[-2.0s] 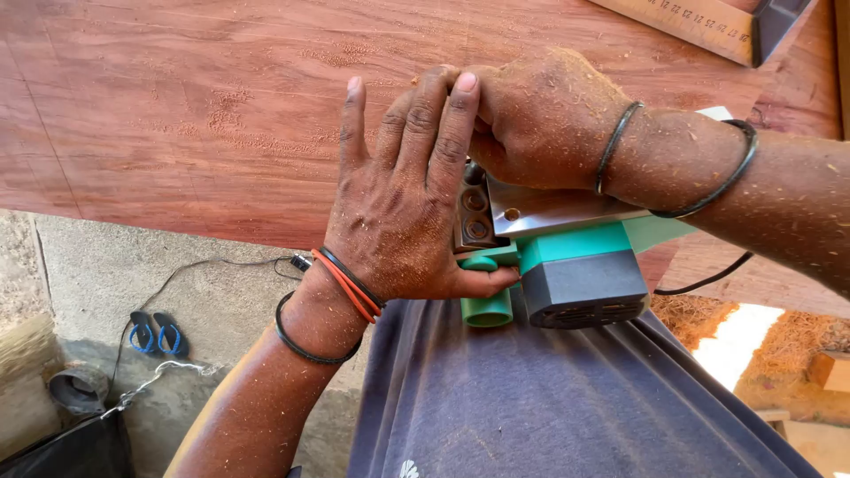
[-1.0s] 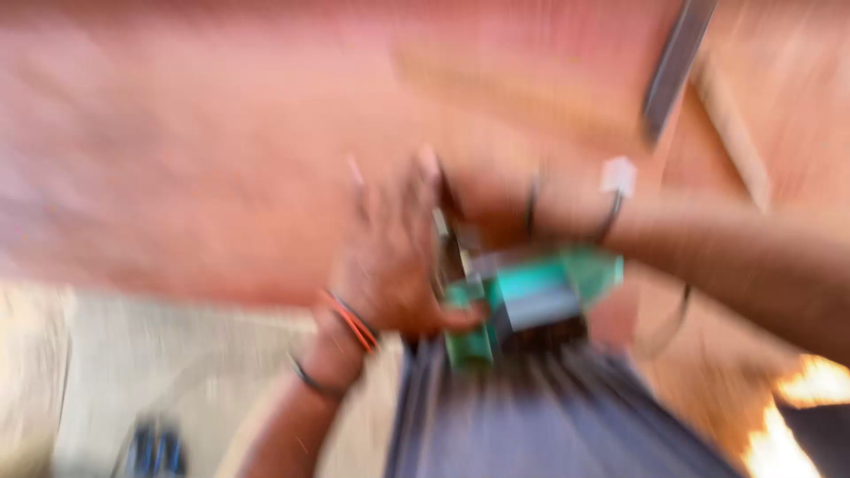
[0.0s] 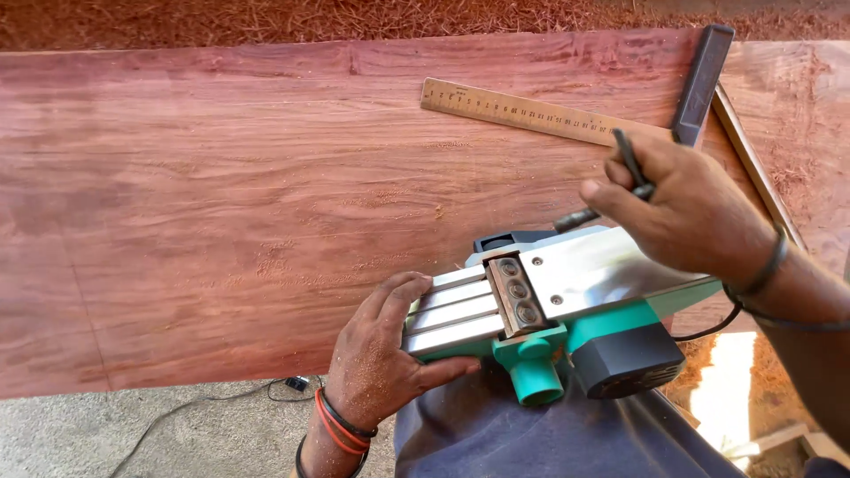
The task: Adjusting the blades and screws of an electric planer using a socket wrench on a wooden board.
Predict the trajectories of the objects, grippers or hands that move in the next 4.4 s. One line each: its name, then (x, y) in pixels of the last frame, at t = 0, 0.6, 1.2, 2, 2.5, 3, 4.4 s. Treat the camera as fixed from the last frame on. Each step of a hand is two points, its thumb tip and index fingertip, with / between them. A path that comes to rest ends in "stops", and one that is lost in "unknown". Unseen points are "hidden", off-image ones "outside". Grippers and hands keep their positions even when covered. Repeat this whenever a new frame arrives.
green electric planer: (564, 312) (573, 318) (578, 319) (583, 319) (577, 318) (570, 312) (591, 319)
T-handle socket wrench: (622, 197) (663, 228) (715, 232) (721, 239) (638, 259) (575, 231) (538, 240)
left hand: (473, 366)/(424, 280) (467, 366)/(416, 272) (464, 361)/(422, 271) (467, 368)/(423, 275) (472, 366)/(422, 272) (483, 406)/(417, 295) (550, 369)/(561, 331)
right hand: (586, 191)/(636, 198) (633, 220)/(667, 231) (723, 200)/(696, 208) (718, 214)/(701, 222) (646, 245)/(632, 240) (583, 218)/(576, 215) (537, 220)/(539, 212)

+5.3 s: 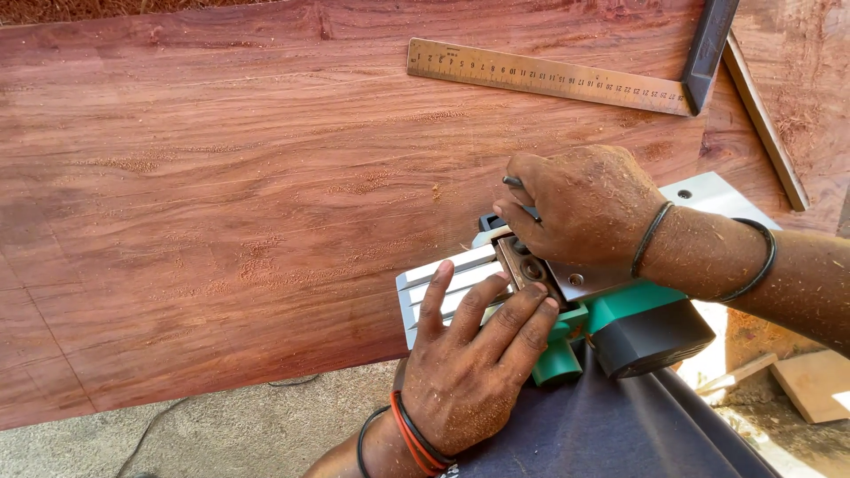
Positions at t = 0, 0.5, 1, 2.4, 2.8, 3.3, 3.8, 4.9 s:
green electric planer: (578, 292) (580, 292) (650, 329) (644, 287) (651, 291) (632, 285) (632, 277) (591, 273)
T-handle socket wrench: (529, 210) (532, 209) (518, 210) (525, 222) (544, 219) (531, 226) (530, 228) (512, 225)
left hand: (530, 342)/(550, 298) (582, 366)/(551, 299) (614, 334)/(507, 217) (585, 245)/(530, 160) (588, 236)/(560, 140) (565, 245)/(545, 148) (557, 239)/(536, 158) (512, 256)/(499, 168)
right hand: (501, 203)/(532, 193) (503, 213)/(525, 182) (519, 197)/(521, 177) (532, 246)/(513, 193) (537, 245)/(525, 229) (532, 244)/(519, 226) (518, 235)/(514, 214) (502, 236)/(497, 211)

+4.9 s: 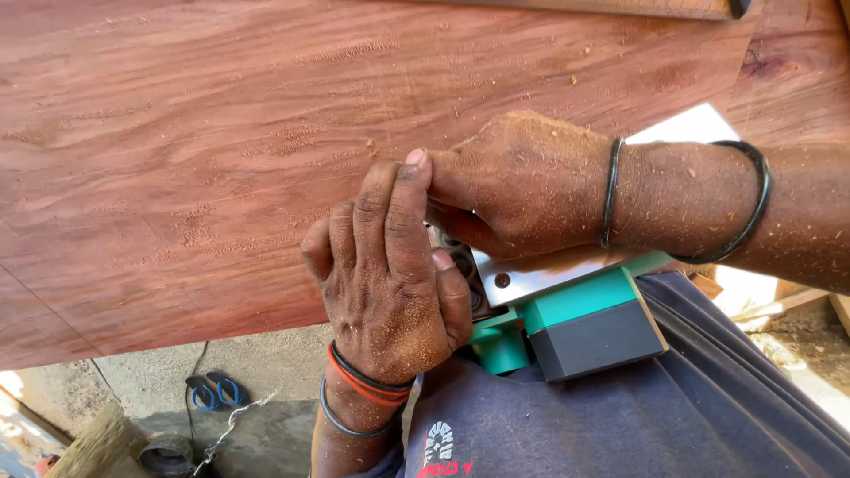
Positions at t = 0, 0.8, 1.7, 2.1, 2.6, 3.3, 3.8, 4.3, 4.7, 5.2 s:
green electric planer: (531, 292) (546, 320) (546, 326) (548, 331) (535, 325) (517, 329) (497, 351) outside (464, 382) (477, 353)
T-handle socket wrench: (445, 219) (461, 211) (467, 210) (465, 216) hidden hidden hidden (461, 240) (458, 232) (428, 198)
left hand: (440, 260)/(406, 155) (498, 255)/(440, 173) (541, 237)/(457, 204) (504, 213)/(454, 200) (501, 206)/(433, 205) (489, 210)/(420, 206) (476, 245)/(430, 282) outside/(319, 439) (316, 413)/(291, 380) (355, 380)/(346, 329)
right hand: (441, 227)/(434, 195) (479, 243)/(482, 197) (481, 223)/(489, 195) (477, 258)/(466, 215) (473, 240)/(466, 205) (469, 232)/(459, 199) (482, 235)/(474, 191) (444, 278)/(460, 209) (458, 255)/(448, 218) (497, 238)/(434, 237)

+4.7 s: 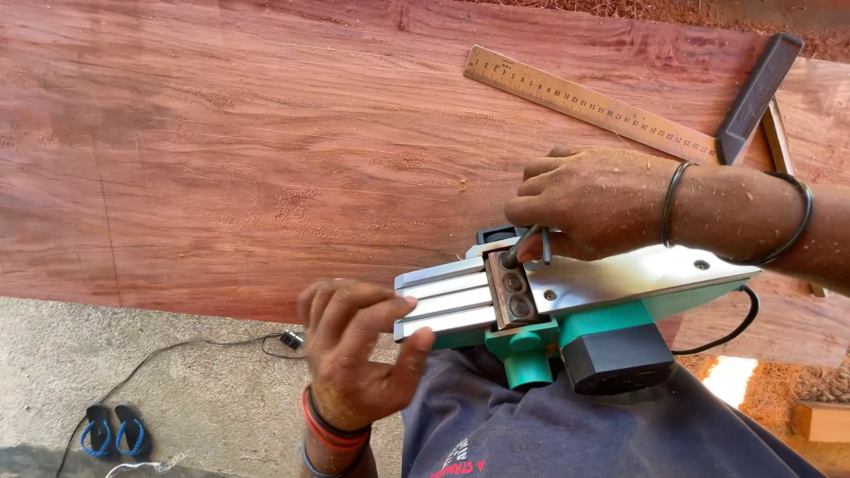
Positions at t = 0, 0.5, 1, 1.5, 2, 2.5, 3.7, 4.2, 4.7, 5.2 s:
green electric planer: (564, 308) (568, 297) (575, 294) (575, 294) (570, 297) (569, 297) (573, 290) stops
T-handle socket wrench: (534, 242) (523, 210) (579, 198) (561, 223) (553, 231) (534, 221) (545, 218) (538, 220) (545, 225) (549, 229)
left hand: (433, 326)/(407, 304) (461, 312)/(453, 279) (476, 312)/(460, 291) (529, 344)/(530, 308) (521, 344)/(527, 308) (525, 335)/(527, 299) (519, 324)/(544, 285) (522, 323)/(543, 289) (519, 321)/(543, 287) (528, 329)/(544, 290)
right hand: (530, 258)/(528, 230) (567, 246)/(519, 239) (565, 222)/(565, 208) (544, 222)/(563, 216) (550, 226)/(555, 216) (537, 228)/(546, 212) (551, 227)/(557, 205) (543, 228)/(543, 211) (537, 231)/(535, 222) (524, 242)/(545, 223)

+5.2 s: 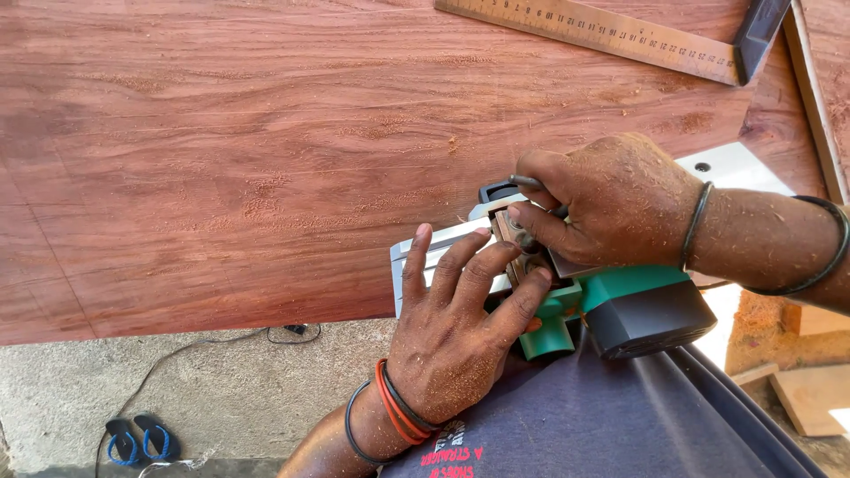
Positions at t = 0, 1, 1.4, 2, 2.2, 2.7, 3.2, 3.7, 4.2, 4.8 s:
green electric planer: (574, 274) (663, 280) (675, 268) (638, 268) (630, 265) (653, 265) (642, 276) (628, 279) (620, 271) (605, 259)
T-handle socket wrench: (545, 202) (576, 218) (575, 214) (561, 223) (552, 224) (551, 223) (573, 246) (561, 214) (627, 147) (598, 205)
left hand: (532, 319)/(547, 277) (637, 271)/(559, 154) (687, 359)/(590, 165) (634, 287)/(550, 176) (626, 277)/(544, 175) (631, 301)/(558, 202) (634, 337)/(548, 268) (595, 351)/(514, 292) (564, 350)/(498, 303) (531, 303)/(547, 302)
right hand: (517, 220)/(539, 194) (534, 222)/(534, 193) (540, 225)/(538, 202) (544, 217)/(533, 199) (541, 220)/(533, 201) (545, 228)/(545, 203) (583, 266)/(561, 219) (631, 214)/(576, 241) (635, 172)/(624, 147) (593, 203)/(616, 205)

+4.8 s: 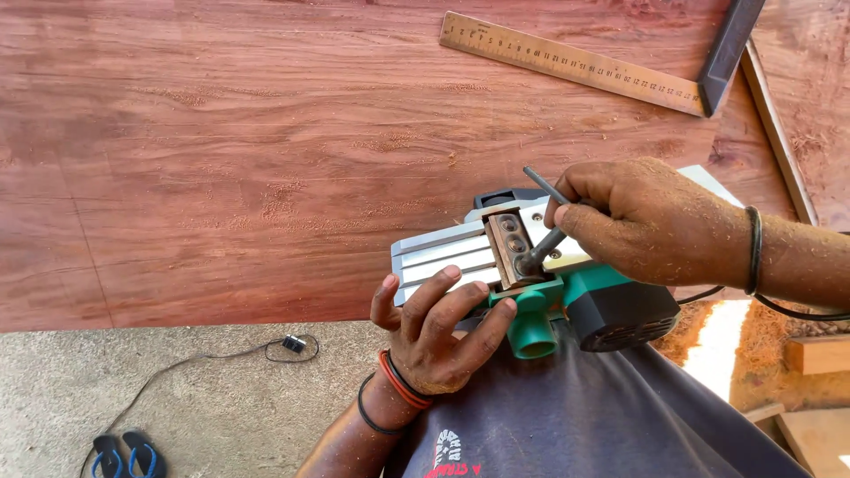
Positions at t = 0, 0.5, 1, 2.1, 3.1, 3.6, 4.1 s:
green electric planer: (558, 268) (551, 267) (550, 266) (599, 280) (600, 268) (599, 268) (616, 276)
T-handle socket wrench: (552, 223) (533, 234) (531, 225) (539, 231) (536, 239) (530, 241) (540, 248)
left hand: (497, 308)/(509, 306) (498, 304)/(511, 300) (501, 305)/(513, 294) (619, 331)/(531, 164) (624, 307)/(545, 165) (624, 292)/(541, 173) (631, 292)/(555, 179)
right hand: (547, 221)/(569, 224) (549, 243)/(542, 224) (536, 230)/(530, 209) (519, 231)/(526, 211) (520, 232)/(529, 219) (524, 233)/(527, 218) (530, 240)/(532, 229)

